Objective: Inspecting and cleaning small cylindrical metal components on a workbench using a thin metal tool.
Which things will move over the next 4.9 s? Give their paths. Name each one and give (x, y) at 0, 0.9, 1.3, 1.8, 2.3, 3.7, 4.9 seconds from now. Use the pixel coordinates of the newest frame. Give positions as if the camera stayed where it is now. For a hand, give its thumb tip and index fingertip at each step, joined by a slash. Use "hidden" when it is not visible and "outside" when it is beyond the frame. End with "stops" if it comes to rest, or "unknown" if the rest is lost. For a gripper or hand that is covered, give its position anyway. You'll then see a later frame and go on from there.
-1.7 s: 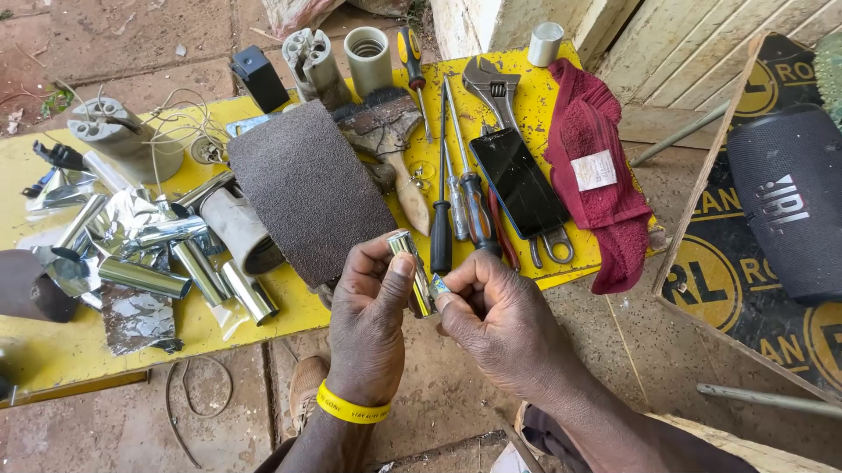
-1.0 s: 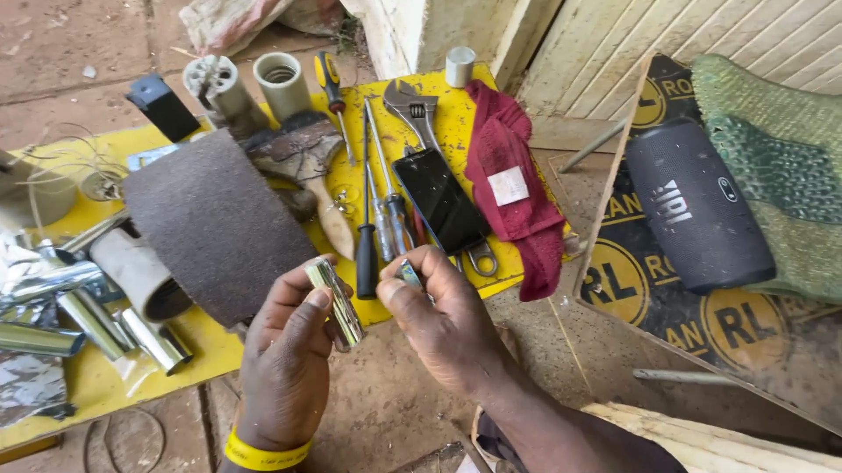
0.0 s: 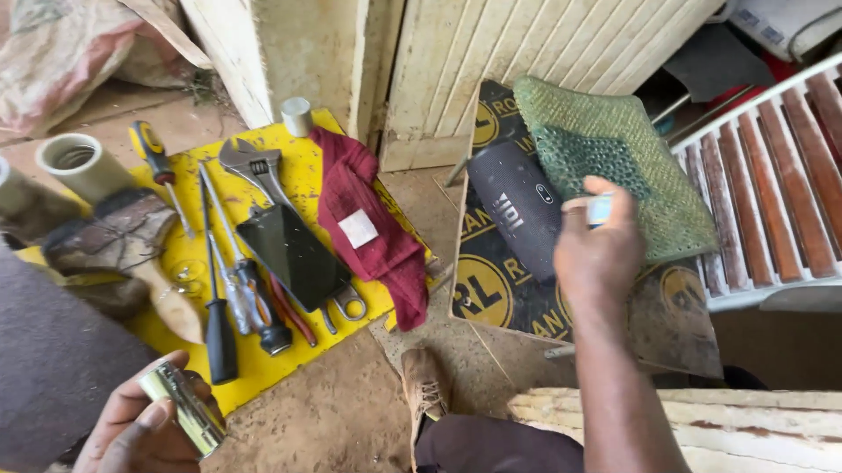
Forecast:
shiny foil-wrapped cylinder: (184, 409) (194, 400) (196, 401) (189, 406) (197, 404) (234, 388) (247, 395)
thin blue metal blade tool: (599, 210) (561, 212) (598, 219) (588, 215) (586, 212) (259, 388) (275, 388)
left hand: (163, 408)/(178, 360) (171, 399)/(180, 354) (172, 402)/(187, 353) (166, 406)/(178, 356) (171, 403)/(185, 359) (225, 399)/(232, 350) (239, 402)/(248, 368)
right hand: (578, 203)/(587, 185) (543, 212)/(550, 177) (582, 222)/(585, 194) (576, 214)/(593, 189) (572, 218)/(585, 180) (258, 389)/(252, 367) (271, 377)/(271, 366)

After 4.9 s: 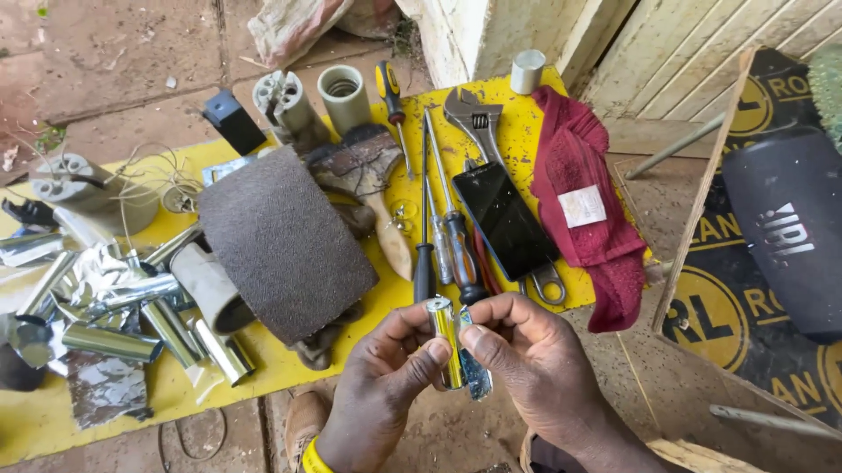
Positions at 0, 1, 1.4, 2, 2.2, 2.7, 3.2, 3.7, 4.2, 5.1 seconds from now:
shiny foil-wrapped cylinder: (446, 342) (437, 339) (425, 329) (430, 336) (424, 330) (434, 333) (424, 325) (433, 331) (444, 341) (431, 335)
thin blue metal blade tool: (470, 344) (472, 343) (475, 356) (461, 364) (465, 348) (480, 351) (475, 351) (479, 351) (485, 325) (476, 295)
left hand: (442, 347)/(446, 316) (428, 333)/(437, 320) (416, 327)/(421, 305) (426, 334)/(426, 315) (414, 330)/(417, 307) (414, 329)/(423, 312) (408, 321)/(411, 303) (417, 329)/(426, 305) (432, 340)/(441, 312) (429, 350)/(433, 309)
right hand: (469, 333)/(467, 321) (461, 347)/(451, 337) (463, 360)/(451, 353) (461, 371)/(457, 359) (467, 352)/(470, 346) (465, 354)/(464, 351) (459, 355)/(456, 348) (461, 356)/(455, 347) (470, 328)/(464, 308) (485, 308)/(462, 278)

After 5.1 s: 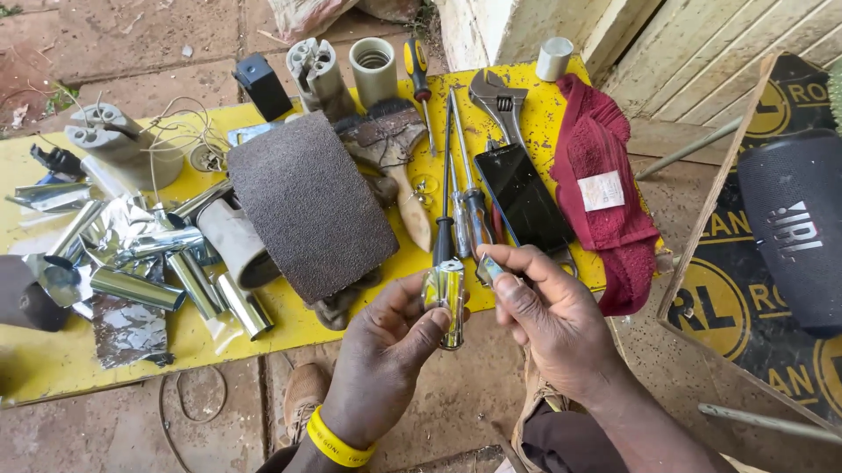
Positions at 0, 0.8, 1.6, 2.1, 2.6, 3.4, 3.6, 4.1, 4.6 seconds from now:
thin blue metal blade tool: (493, 269) (474, 302) (474, 312) (471, 314) (482, 308) (486, 317) (488, 317) (490, 313) (483, 303)
left hand: (447, 316)/(451, 279) (434, 291)/(422, 292) (442, 300)/(449, 270) (445, 302)/(457, 276) (446, 301)/(454, 273) (442, 302)/(442, 269) (442, 300)/(443, 271) (439, 297)/(438, 268) (440, 297)/(437, 268)
right hand: (502, 282)/(480, 253) (482, 309)/(471, 304) (474, 316)/(467, 306) (475, 319)/(469, 309) (493, 311)/(485, 307) (488, 317)/(476, 313) (489, 317)/(478, 313) (493, 316)/(486, 314) (490, 307)/(486, 304)

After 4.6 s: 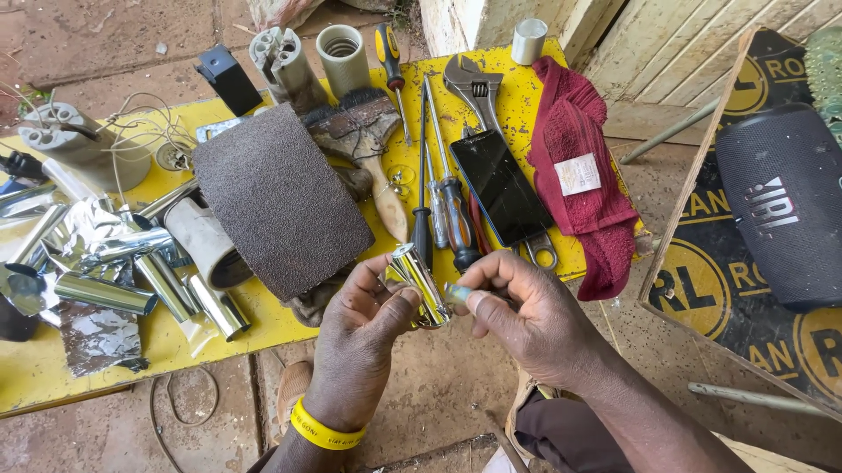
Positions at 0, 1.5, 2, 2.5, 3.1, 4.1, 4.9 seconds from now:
shiny foil-wrapped cylinder: (420, 285) (460, 262) (433, 269) (434, 271) (430, 282) (434, 294) (439, 294)
thin blue metal blade tool: (460, 293) (507, 251) (474, 265) (482, 260) (481, 263) (459, 258) (455, 269)
left hand: (415, 289)/(412, 259) (452, 298)/(451, 254) (455, 309)/(431, 246) (423, 285)/(441, 272) (425, 283)/(441, 251) (430, 285)/(441, 287) (433, 290)/(445, 293)
right hand: (468, 297)/(464, 294) (474, 259)/(458, 240) (435, 275)/(441, 262) (447, 266)/(449, 254) (441, 285)/(442, 271) (459, 272)/(458, 260) (456, 273)/(447, 253)

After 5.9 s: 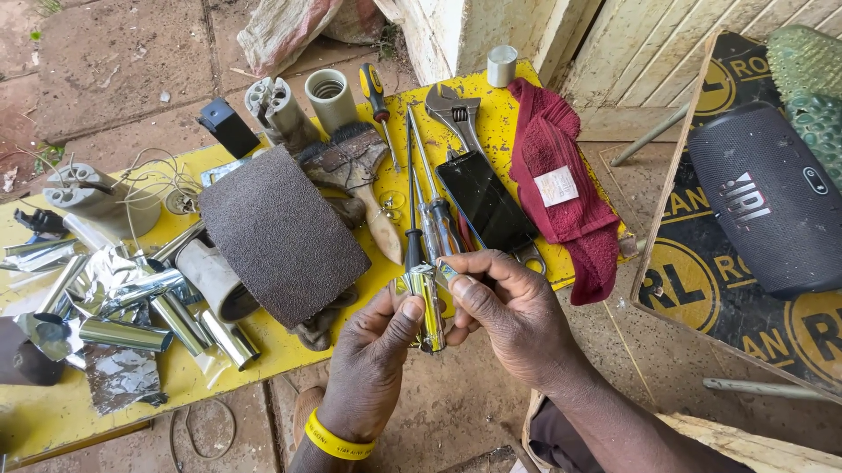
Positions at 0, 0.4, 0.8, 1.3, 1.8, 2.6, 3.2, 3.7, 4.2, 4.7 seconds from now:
shiny foil-wrapped cylinder: (426, 307) (430, 308) (432, 310) (428, 311) (427, 309) (424, 308) (410, 303) (382, 291) stops
thin blue metal blade tool: (449, 275) (448, 277) (448, 278) (448, 274) (444, 273) (442, 283) (443, 298) (431, 319) (431, 318) (421, 317)
left hand: (414, 302)/(429, 313) (420, 306)/(439, 307) (422, 306)/(438, 314) (419, 305)/(418, 310) (419, 305)/(423, 309) (414, 300)/(409, 320) (404, 298)/(402, 309) (372, 287)/(374, 294) (369, 289)/(378, 289) (371, 287)/(385, 286)
right hand: (457, 287)/(442, 268) (451, 288)/(439, 268) (453, 289)/(444, 277) (448, 285)/(444, 272) (449, 282)/(441, 272) (439, 287)/(429, 277) (434, 302)/(425, 287) (421, 319)/(410, 308) (417, 321)/(406, 310) (414, 329)/(406, 315)

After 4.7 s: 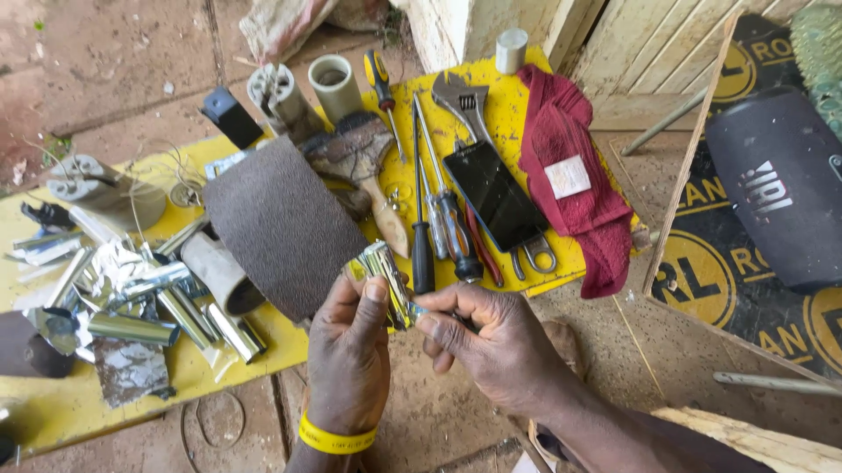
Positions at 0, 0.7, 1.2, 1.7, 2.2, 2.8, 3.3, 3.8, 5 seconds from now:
shiny foil-wrapped cylinder: (391, 285) (412, 289) (417, 293) (421, 295) (425, 297) (426, 297) (414, 287) (428, 296) (449, 298)
thin blue metal blade tool: (429, 313) (451, 308) (460, 293) (458, 297) (459, 296) (457, 304) (460, 310) (471, 256) (475, 274)
left hand: (378, 282)/(392, 281) (400, 286)/(416, 279) (404, 290)/(415, 291) (408, 292)/(414, 295) (412, 298)/(419, 295) (423, 300)/(413, 296) (430, 304)/(425, 263) (410, 295)/(414, 298) (439, 310)/(433, 284)
right hand: (421, 325)/(414, 310) (455, 309)/(437, 301) (467, 296)/(457, 284) (460, 302)/(452, 291) (453, 303)/(443, 284) (449, 309)/(441, 295) (433, 308)/(426, 292) (489, 265)/(465, 257) (442, 296)/(451, 287)

